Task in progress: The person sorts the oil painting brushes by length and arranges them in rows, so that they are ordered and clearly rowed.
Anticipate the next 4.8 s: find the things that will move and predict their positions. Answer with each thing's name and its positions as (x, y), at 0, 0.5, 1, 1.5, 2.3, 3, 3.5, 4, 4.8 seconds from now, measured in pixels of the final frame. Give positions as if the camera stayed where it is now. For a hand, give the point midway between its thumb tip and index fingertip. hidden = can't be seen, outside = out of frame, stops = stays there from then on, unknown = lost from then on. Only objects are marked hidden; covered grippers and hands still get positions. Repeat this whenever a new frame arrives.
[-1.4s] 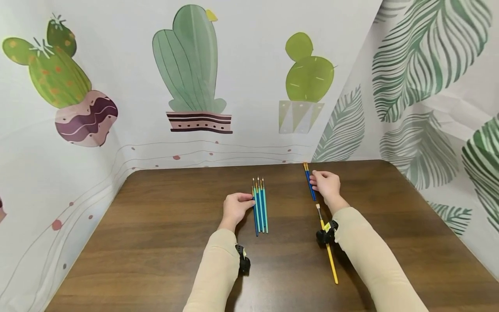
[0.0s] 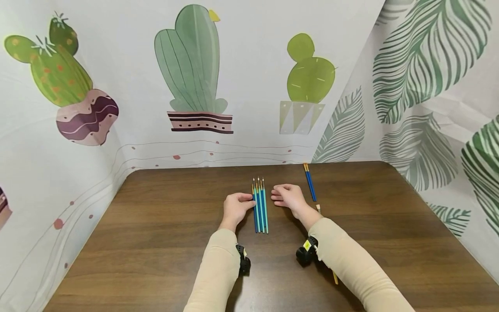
long mint-green paintbrush: (265, 206) (265, 206) (265, 206) (265, 207) (274, 207) (287, 208) (294, 209) (298, 210) (310, 211)
right hand: (276, 187) (271, 188) (265, 189) (262, 191) (272, 190) (285, 189) (292, 189) (297, 190) (309, 191)

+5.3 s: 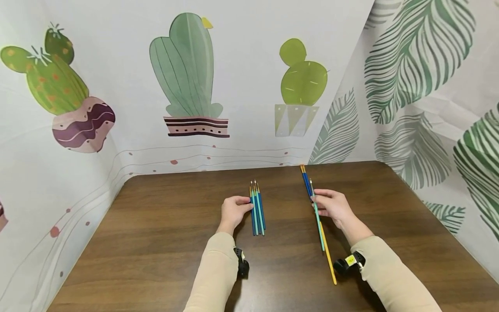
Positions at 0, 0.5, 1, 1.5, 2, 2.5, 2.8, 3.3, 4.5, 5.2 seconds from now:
long mint-green paintbrush: (317, 216) (325, 220) (330, 229) (329, 236) (329, 242) (328, 242) (328, 244) (325, 232) stops
right hand: (315, 195) (323, 198) (328, 206) (327, 213) (326, 217) (325, 220) (325, 219) (325, 207) (288, 195) (272, 194)

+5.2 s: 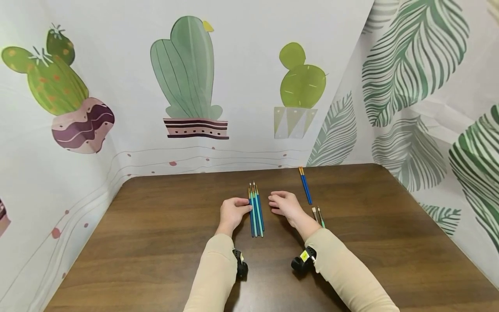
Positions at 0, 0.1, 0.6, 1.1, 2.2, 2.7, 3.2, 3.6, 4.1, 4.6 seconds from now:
short blue paintbrush: (260, 208) (260, 208) (260, 208) (259, 207) (261, 207) (271, 203) (285, 197) (293, 194) (303, 189) (308, 186)
right hand: (271, 196) (270, 195) (264, 197) (262, 197) (259, 199) (270, 196) (285, 189) (293, 185) (305, 181) (311, 179)

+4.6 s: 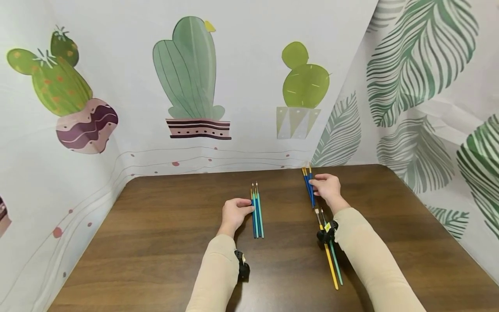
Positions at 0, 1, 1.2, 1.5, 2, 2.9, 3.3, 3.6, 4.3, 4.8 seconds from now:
right hand: (314, 179) (316, 181) (315, 181) (315, 182) (313, 181) (316, 182) (316, 180) (312, 177) (291, 184) (278, 191)

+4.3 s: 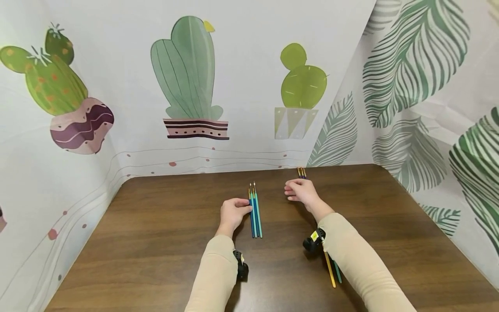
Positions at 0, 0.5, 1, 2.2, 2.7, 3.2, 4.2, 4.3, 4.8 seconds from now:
long mint-green paintbrush: (258, 211) (258, 211) (258, 211) (257, 210) (259, 208) (264, 207) (280, 203) (282, 202) (290, 201)
right hand: (289, 183) (276, 191) (267, 194) (256, 200) (258, 199) (263, 195) (280, 191) (282, 190) (292, 188)

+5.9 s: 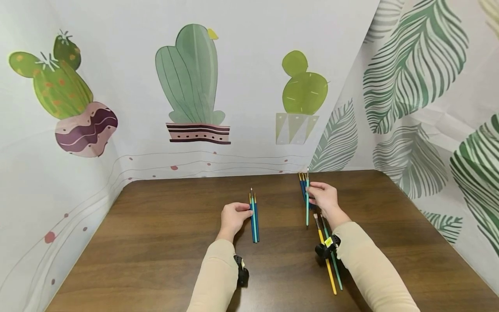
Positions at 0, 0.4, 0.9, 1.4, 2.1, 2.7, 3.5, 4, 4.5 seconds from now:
long mint-green paintbrush: (307, 198) (313, 199) (321, 204) (330, 212) (334, 226) (334, 238) (336, 246) stops
right hand: (310, 186) (316, 187) (324, 191) (331, 199) (333, 212) (334, 223) (333, 233) (332, 232) (331, 221)

